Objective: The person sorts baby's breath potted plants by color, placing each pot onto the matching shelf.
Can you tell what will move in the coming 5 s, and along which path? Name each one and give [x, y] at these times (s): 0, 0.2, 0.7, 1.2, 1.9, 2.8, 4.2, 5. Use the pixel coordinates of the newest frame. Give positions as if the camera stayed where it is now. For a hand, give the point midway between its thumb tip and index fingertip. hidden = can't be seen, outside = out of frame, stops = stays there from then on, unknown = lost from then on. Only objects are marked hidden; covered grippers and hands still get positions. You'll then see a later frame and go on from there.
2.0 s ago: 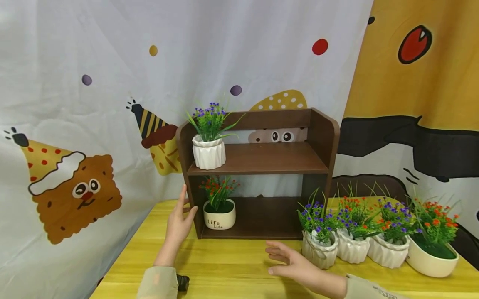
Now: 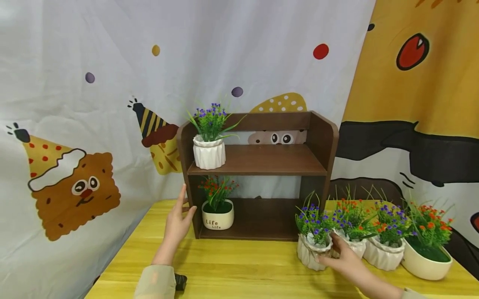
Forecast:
purple flowers in white ribbed pot with twine: [314, 240] [313, 240] [313, 240] [312, 240] [310, 237] [301, 234] [286, 219] [287, 204]
right hand: [326, 244] [324, 242] [320, 243] [319, 244] [317, 237] [303, 237] [289, 219] [288, 205]

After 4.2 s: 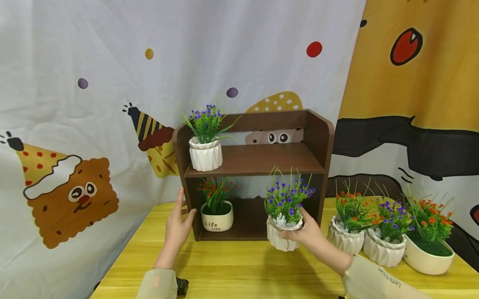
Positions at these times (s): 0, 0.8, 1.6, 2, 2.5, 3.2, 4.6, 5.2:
purple flowers in white ribbed pot with twine: [284, 218] [285, 204] [283, 179] [283, 163] [279, 144] [269, 134] [250, 133] [244, 137]
right hand: [288, 218] [286, 205] [283, 183] [283, 167] [278, 147] [270, 138] [252, 135] [247, 138]

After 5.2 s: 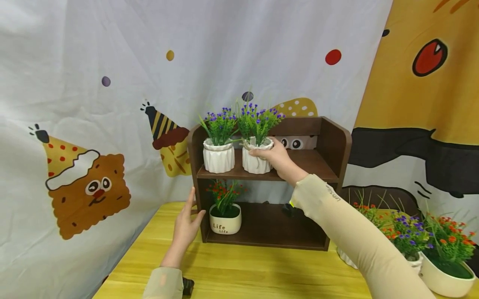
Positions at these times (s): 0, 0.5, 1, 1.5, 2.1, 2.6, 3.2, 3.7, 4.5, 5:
right hand: [260, 142] [259, 143] [257, 144] [271, 146] [318, 171] [375, 191] [421, 226] [371, 227] [369, 259] [373, 250]

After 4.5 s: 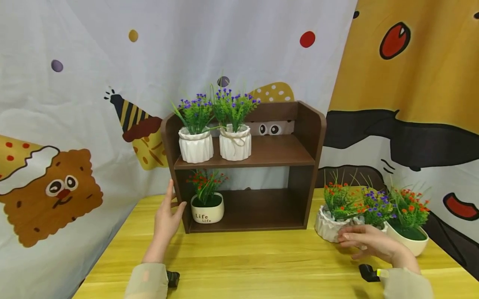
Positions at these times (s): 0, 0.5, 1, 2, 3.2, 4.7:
orange flowers in white ribbed pot: [335, 214] [335, 214] [334, 214] [334, 215] [335, 199] [353, 177]
right hand: [343, 234] [346, 226] [341, 218] [337, 214] [335, 207] [351, 182]

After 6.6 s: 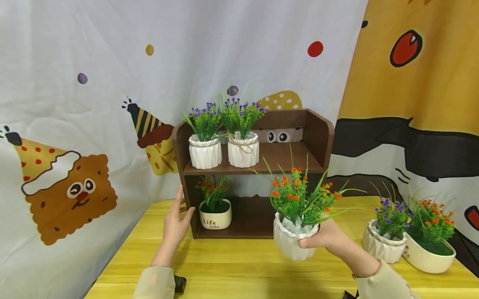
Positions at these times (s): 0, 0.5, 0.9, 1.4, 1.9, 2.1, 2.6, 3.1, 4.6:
orange flowers in white ribbed pot: hidden hidden hidden [266, 243] [259, 237] [258, 232] [258, 219] [257, 209] [249, 205]

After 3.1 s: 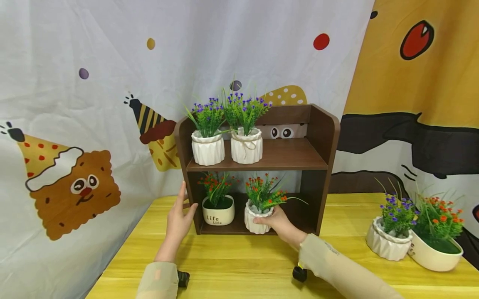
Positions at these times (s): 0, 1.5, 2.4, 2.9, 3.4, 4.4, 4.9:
orange flowers in white ribbed pot: [260, 206] [252, 202] stops
right hand: [257, 210] [250, 202] [252, 200] [271, 208] [309, 230] [407, 247] unknown

